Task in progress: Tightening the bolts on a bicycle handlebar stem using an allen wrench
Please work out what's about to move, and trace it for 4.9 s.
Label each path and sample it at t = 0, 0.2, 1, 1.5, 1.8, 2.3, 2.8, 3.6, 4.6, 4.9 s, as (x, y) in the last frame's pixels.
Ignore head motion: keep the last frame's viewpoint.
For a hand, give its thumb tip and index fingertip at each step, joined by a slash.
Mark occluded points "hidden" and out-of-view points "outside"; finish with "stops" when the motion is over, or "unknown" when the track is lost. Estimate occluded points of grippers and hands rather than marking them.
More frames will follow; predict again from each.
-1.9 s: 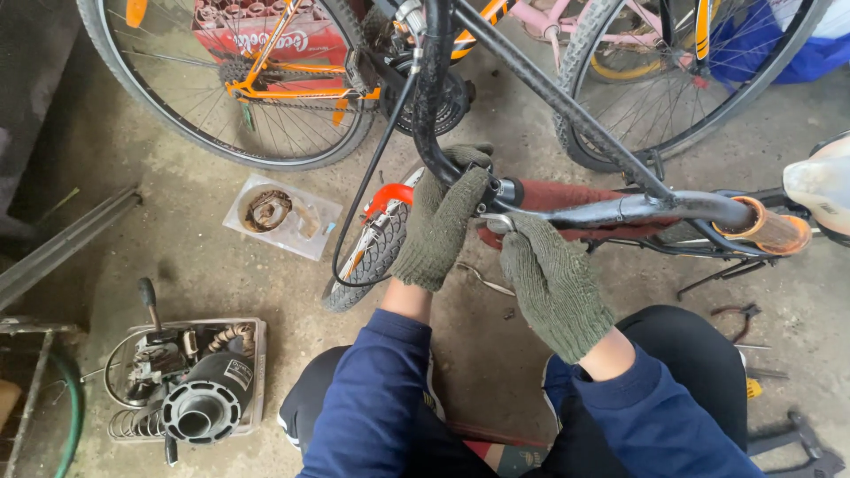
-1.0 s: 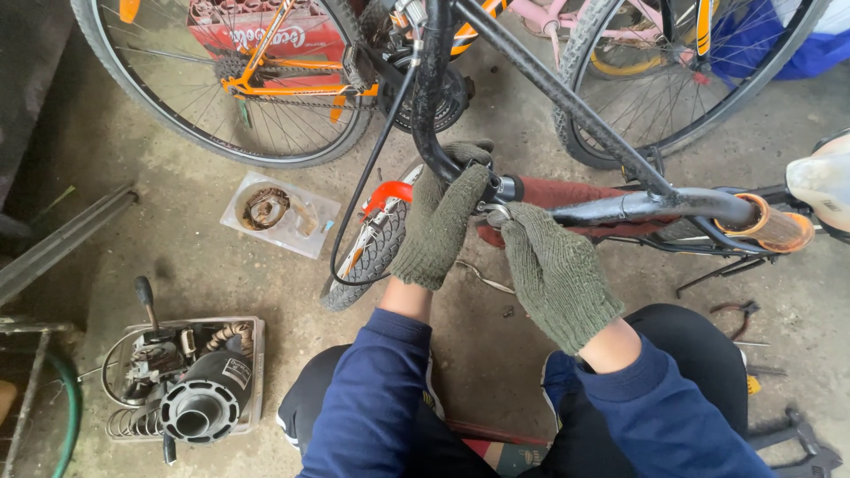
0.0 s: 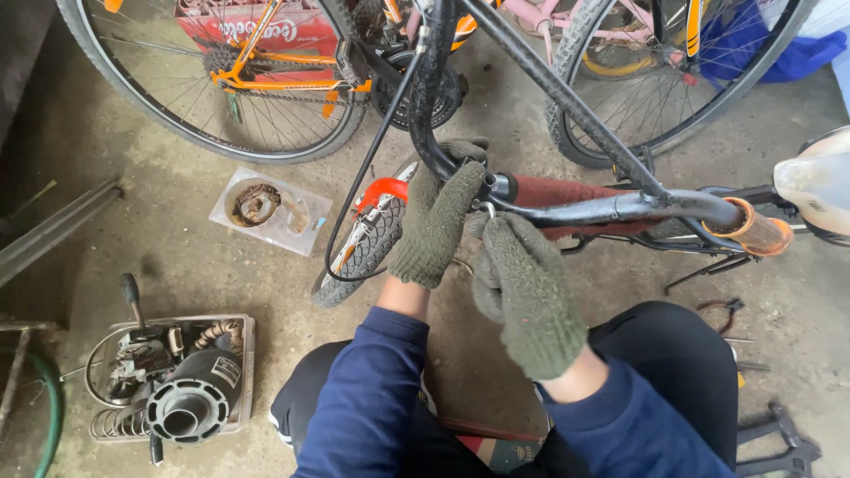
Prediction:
silver allen wrench: (490, 211) (486, 214) (405, 245) (498, 216) (498, 217) (500, 208) (487, 211) (497, 215) (512, 247) (504, 257)
black bicycle handlebar with orange grip: (537, 215) (537, 220) (529, 217) (548, 213) (560, 213) (559, 214) (563, 215) (547, 218) (542, 222) (541, 223)
left hand: (480, 163)/(475, 151) (478, 159)/(470, 145) (481, 177)/(482, 158) (485, 164)/(482, 151) (489, 166)/(485, 148) (492, 163)/(480, 142) (489, 167)/(485, 150) (480, 164)/(477, 151) (483, 181)/(489, 165) (482, 181)/(487, 164)
right hand: (508, 230)/(480, 237) (490, 233)/(470, 229) (472, 249)/(463, 223) (510, 242)/(501, 217) (511, 239)/(508, 203) (492, 243)/(497, 200) (502, 243)/(497, 203) (499, 240)/(496, 201) (513, 331)/(502, 287) (471, 392)/(451, 354)

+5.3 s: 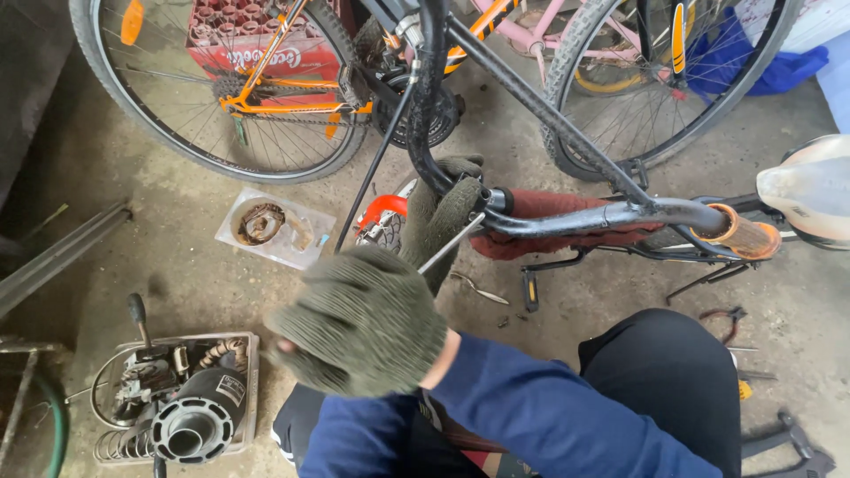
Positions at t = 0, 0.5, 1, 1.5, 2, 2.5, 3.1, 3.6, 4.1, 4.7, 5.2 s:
silver allen wrench: (442, 250) (459, 227) (392, 274) (365, 269) (550, 316) (613, 212) (604, 250) (605, 246) (608, 239) (609, 232) (617, 215)
left hand: (472, 170)/(475, 156) (432, 179)/(434, 170) (424, 189)/(426, 180) (478, 177)/(479, 165) (472, 181)/(475, 167) (480, 172)/(477, 161) (475, 173)/(471, 158) (397, 162)/(387, 161) (464, 214)/(484, 145) (472, 208)/(490, 167) (478, 199)/(493, 168)
right hand: (311, 361)/(300, 328) (351, 296)/(362, 277) (412, 267)/(408, 244) (407, 296)/(373, 287) (506, 272)/(523, 258) (557, 200)/(570, 192) (546, 219)/(565, 207) (548, 216)/(559, 205) (553, 214)/(566, 205) (551, 217)/(563, 204) (575, 209)/(551, 195)

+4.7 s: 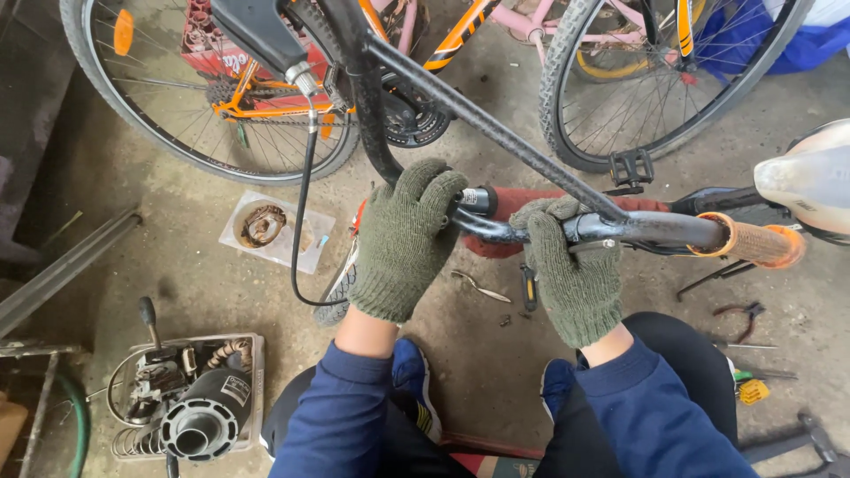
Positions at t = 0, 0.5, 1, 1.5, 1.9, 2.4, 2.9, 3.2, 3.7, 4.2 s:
silver allen wrench: (594, 246) (601, 227) (605, 214) (596, 228) (583, 235) (580, 228) (575, 229) (567, 224) (578, 300) (542, 338)
left hand: (454, 220)/(466, 178) (459, 210)/(469, 180) (458, 210)/(466, 178) (430, 227)/(454, 170) (439, 165)/(454, 151) (450, 168)/(435, 176) (460, 154)/(441, 175) (457, 158)/(439, 178) (459, 162)/(443, 178) (458, 157)/(443, 170)
right hand: (532, 229)/(543, 216) (556, 221)/(531, 206) (542, 211)/(553, 209) (532, 216)/(543, 213) (528, 215)/(534, 213) (530, 205)/(527, 209) (529, 210)/(521, 215) (511, 216)/(533, 206) (563, 300)/(560, 280) (524, 340)/(508, 319)

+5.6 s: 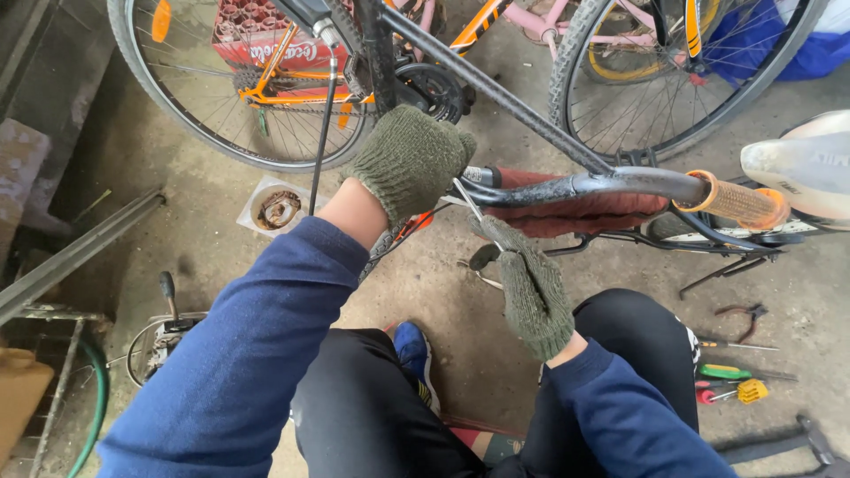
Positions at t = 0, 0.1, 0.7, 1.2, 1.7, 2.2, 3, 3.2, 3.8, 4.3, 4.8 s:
silver allen wrench: (478, 216) (475, 217) (480, 199) (522, 270) (471, 263) (452, 260) (450, 258) (449, 263) (450, 266) (467, 277) (621, 304)
black bicycle handlebar with orange grip: (518, 197) (515, 197) (525, 193) (518, 196) (522, 197) (523, 199) (516, 200) (513, 207) (512, 212) (498, 205) (501, 209)
left hand: (454, 151)/(446, 157) (456, 149)/(448, 155) (460, 149)/(455, 152) (460, 154)/(454, 157) (458, 150)/(458, 144) (459, 153)/(481, 109) (439, 163)/(408, 115) (452, 157)/(416, 113) (452, 185)/(437, 131) (444, 183)/(432, 124) (437, 186)/(432, 125)
right hand: (490, 249)/(485, 210) (492, 253)/(487, 215) (448, 241)/(441, 211) (532, 331)/(497, 308) (473, 177)/(476, 173) (471, 180)/(464, 181) (483, 182)/(470, 177) (470, 184)/(466, 183) (474, 208)/(471, 188) (475, 206)/(465, 200) (590, 298)/(585, 262)

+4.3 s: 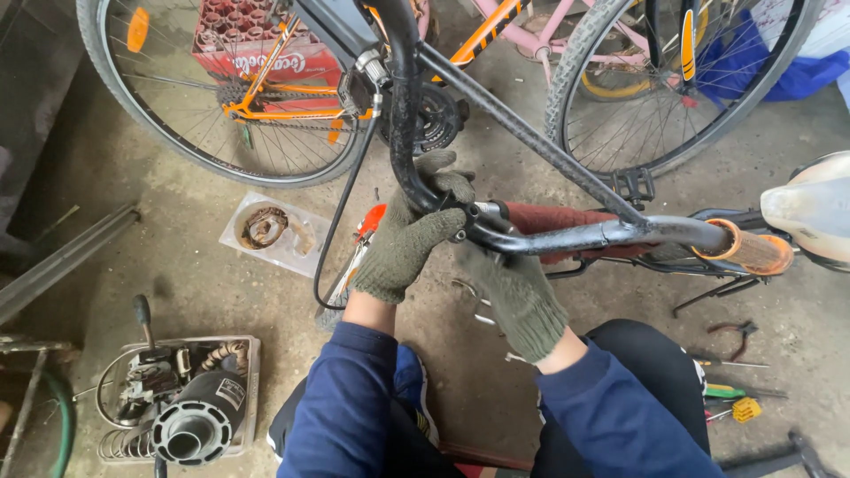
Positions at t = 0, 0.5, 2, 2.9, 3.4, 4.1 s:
silver allen wrench: (481, 312) (645, 344) (508, 254) (496, 265) (481, 274) (494, 257)
right hand: (489, 239)/(476, 231) (612, 337)/(606, 300) (530, 296)/(523, 257) (509, 314)/(505, 282) (481, 325)/(472, 319) (516, 289)/(509, 271)

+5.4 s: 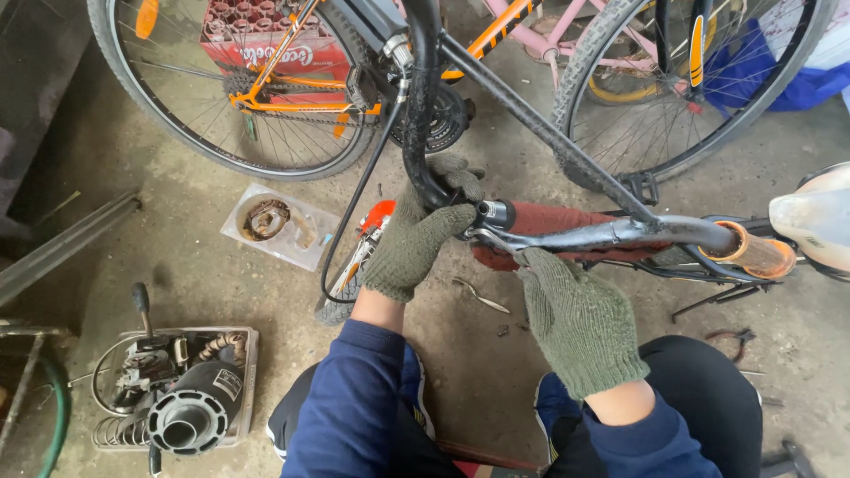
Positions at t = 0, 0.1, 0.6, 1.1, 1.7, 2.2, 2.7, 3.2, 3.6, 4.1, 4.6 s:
silver allen wrench: (503, 246) (513, 252) (499, 262) (439, 294) (595, 283) (682, 238) (687, 254) (689, 260) (678, 262) (649, 272) (568, 268)
right hand: (534, 282)/(532, 243) (534, 280)/(532, 242) (503, 298)/(497, 252) (425, 324)/(423, 292) (563, 281)/(577, 247) (585, 250)/(605, 235) (631, 244)/(625, 263) (629, 249)/(622, 240) (627, 248)/(624, 227) (602, 278)/(605, 260) (557, 297)/(560, 265)

